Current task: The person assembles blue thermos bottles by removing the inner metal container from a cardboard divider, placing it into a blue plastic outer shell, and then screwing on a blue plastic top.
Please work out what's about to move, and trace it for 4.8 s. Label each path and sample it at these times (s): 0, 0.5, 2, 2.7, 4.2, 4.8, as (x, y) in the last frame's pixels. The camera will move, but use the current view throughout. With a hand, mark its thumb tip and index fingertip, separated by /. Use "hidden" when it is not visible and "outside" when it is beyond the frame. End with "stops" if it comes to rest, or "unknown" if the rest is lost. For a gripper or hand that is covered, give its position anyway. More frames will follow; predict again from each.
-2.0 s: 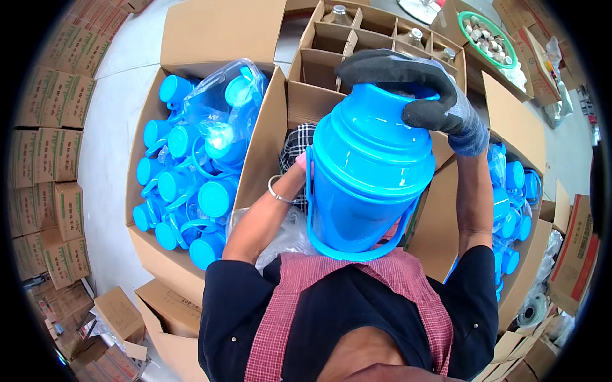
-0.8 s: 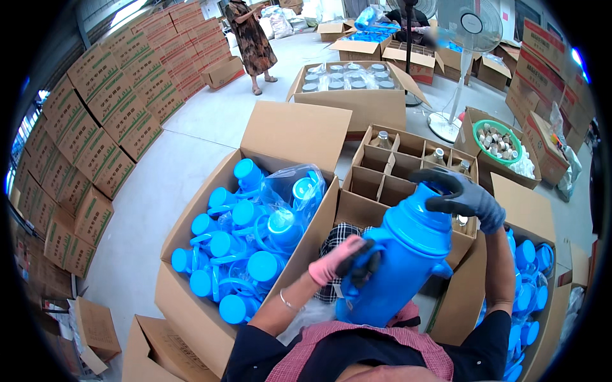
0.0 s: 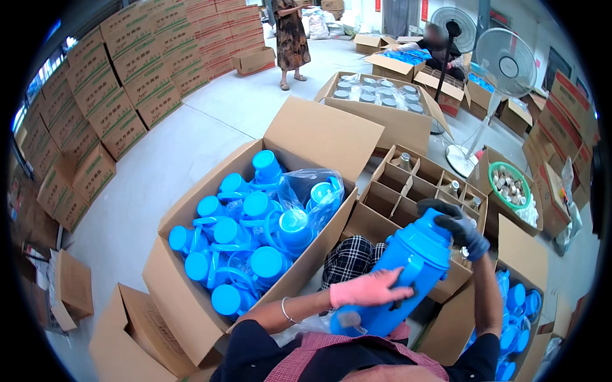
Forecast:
assembled blue thermos: (402, 277) (384, 275) stops
left hand: (406, 293)/(407, 271) (353, 210)/(352, 192) (407, 283)/(418, 281) (416, 297)/(418, 291) (420, 305)/(423, 299) (421, 298)/(424, 294)
right hand: (437, 221)/(423, 205) (412, 213)/(404, 205) (409, 217)/(404, 201) (413, 217)/(407, 205) (415, 221)/(404, 213) (418, 219)/(407, 210)

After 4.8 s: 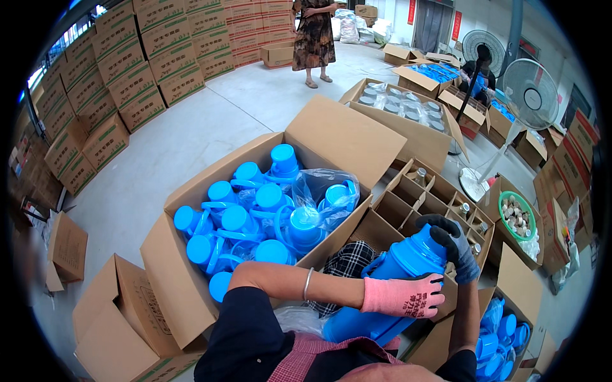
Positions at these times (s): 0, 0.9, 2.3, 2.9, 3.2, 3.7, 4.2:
assembled blue thermos: (390, 285) (378, 282) (390, 238) (382, 250) (388, 261) (380, 262) (381, 257)
clear plastic bag: (298, 320) (298, 320) (330, 310) (437, 290) (431, 291) (445, 292) (432, 305)
left hand: (423, 312)/(427, 309) (410, 288)/(415, 281) (361, 203)/(362, 197) (339, 218)/(339, 212) (350, 226)/(348, 223) (354, 225)/(351, 222) (349, 216)/(350, 214)
right hand: (432, 234)/(422, 223) (417, 315)/(441, 280) (377, 316)/(378, 304) (445, 265)/(450, 239) (449, 272)/(452, 258) (448, 269)/(452, 255) (443, 282)/(445, 259)

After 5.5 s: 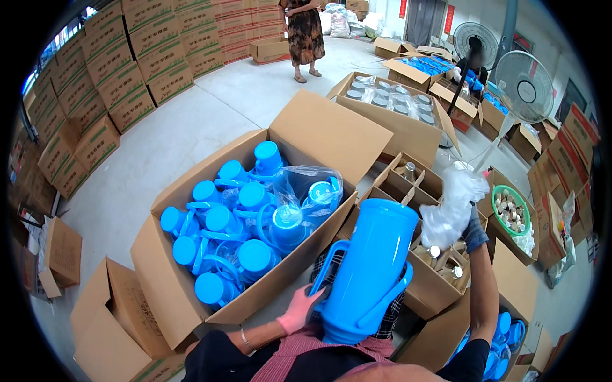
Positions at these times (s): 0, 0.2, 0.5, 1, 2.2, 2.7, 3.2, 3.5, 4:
assembled blue thermos: (368, 267) (370, 265) (370, 265) (370, 265) (370, 265) (384, 276) (361, 256) (314, 201) (288, 180)
clear plastic bag: (451, 205) (433, 203) (413, 174) (393, 166) (368, 233) (380, 270) (361, 256) (319, 192) (300, 178)
left hand: (326, 292)/(327, 284) (298, 286)/(304, 280) (353, 176)/(358, 163) (358, 146)/(363, 136) (320, 259)/(325, 234) (341, 273)/(341, 260) (322, 275)/(322, 266) (300, 228)/(304, 213) (263, 213)/(277, 201)
right hand: (454, 204)/(453, 203) (448, 185)/(447, 187) (434, 159)/(432, 159) (411, 167)/(420, 155) (422, 287)/(408, 282) (412, 311)/(407, 299) (388, 310)/(394, 276) (337, 297)/(363, 244) (235, 204)/(217, 184)

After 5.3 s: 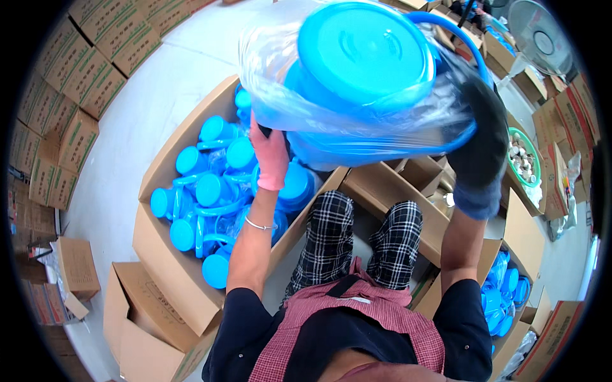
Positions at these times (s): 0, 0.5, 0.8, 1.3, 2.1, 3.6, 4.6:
blue thermos outer shell in plastic wrap: (359, 134) (369, 263) (362, 257) (364, 251) stops
blue thermos cup lid: (363, 55) (439, 190) (410, 168) (380, 103) (283, 116) stops
blue thermos screw-on top: (349, 95) (412, 222) (402, 206) (412, 182) (412, 182) (424, 166) (422, 127)
left hand: (281, 119)/(273, 105) (372, 181)/(379, 170) (409, 140)/(410, 132) (383, 121)/(348, 78) (378, 140)/(382, 133) (417, 156)/(402, 126) (421, 126)/(403, 106)
right hand: (444, 121)/(463, 88) (474, 180)/(458, 155) (440, 159)/(443, 137) (419, 127)/(425, 97) (434, 167)/(442, 143) (429, 160)/(424, 141) (420, 130)/(410, 115)

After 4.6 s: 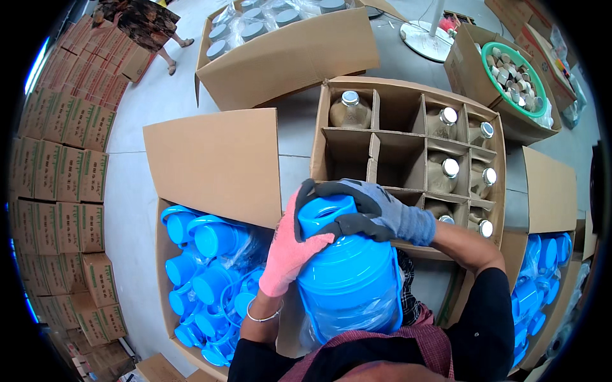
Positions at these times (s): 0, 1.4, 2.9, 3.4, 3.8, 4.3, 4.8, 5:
blue thermos screw-on top: (339, 239) (291, 200) (504, 185) (515, 232) (512, 240) (518, 330) outside (150, 149)
silver inner thermos container: (350, 110) (347, 110) (497, 253) (472, 167) (465, 169) (457, 160) (463, 253) (347, 269)
left hand: (337, 235)/(309, 184) (285, 231)/(265, 220) (441, 187)/(394, 94) (490, 240)/(488, 123) (481, 259)/(483, 128) (478, 311)/(449, 108) (413, 370)/(459, 321) (66, 169)/(95, 85)
right hand: (343, 232)/(323, 201) (346, 110)/(346, 86) (530, 174)/(540, 129) (470, 162)/(475, 141) (451, 179)/(448, 159) (458, 171)/(464, 142) (441, 202)/(453, 152) (437, 224)/(437, 174)

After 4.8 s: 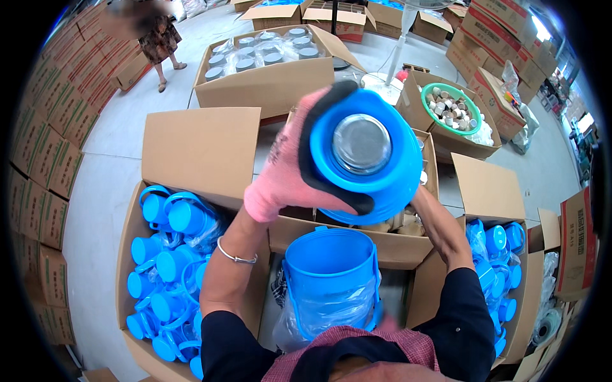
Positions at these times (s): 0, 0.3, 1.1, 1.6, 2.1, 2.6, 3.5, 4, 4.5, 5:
blue thermos outer shell in plastic wrap: (331, 285) (331, 285) (331, 285) (331, 285) (331, 285) (332, 320) (338, 318) (335, 320) (337, 322) (351, 347)
blue thermos screw-on top: (367, 155) (225, 74) (307, 198) (320, 225) (322, 245) (325, 250) (333, 259) (330, 259) (330, 266) (379, 254)
silver inner thermos container: (363, 146) (297, 144) (314, 245) hidden hidden hidden hidden hidden hidden hidden
left hand: (351, 206)/(323, 82) (165, 67)/(195, 44) (282, 175)/(290, 168) (297, 204)/(303, 195) (311, 230)/(306, 214) (303, 223)/(314, 216) (311, 225)/(325, 228) (322, 214)/(338, 218) (303, 226)/(321, 231) (337, 322)/(343, 298)
right hand: (367, 170)/(370, 133) (364, 180)/(357, 142) (351, 243)/(349, 233) (376, 247)/(389, 240) (327, 223)/(316, 204) (310, 227)/(303, 207) (325, 238)/(306, 230) (301, 237)/(307, 222) (325, 246)/(302, 233) (373, 223)/(371, 209)

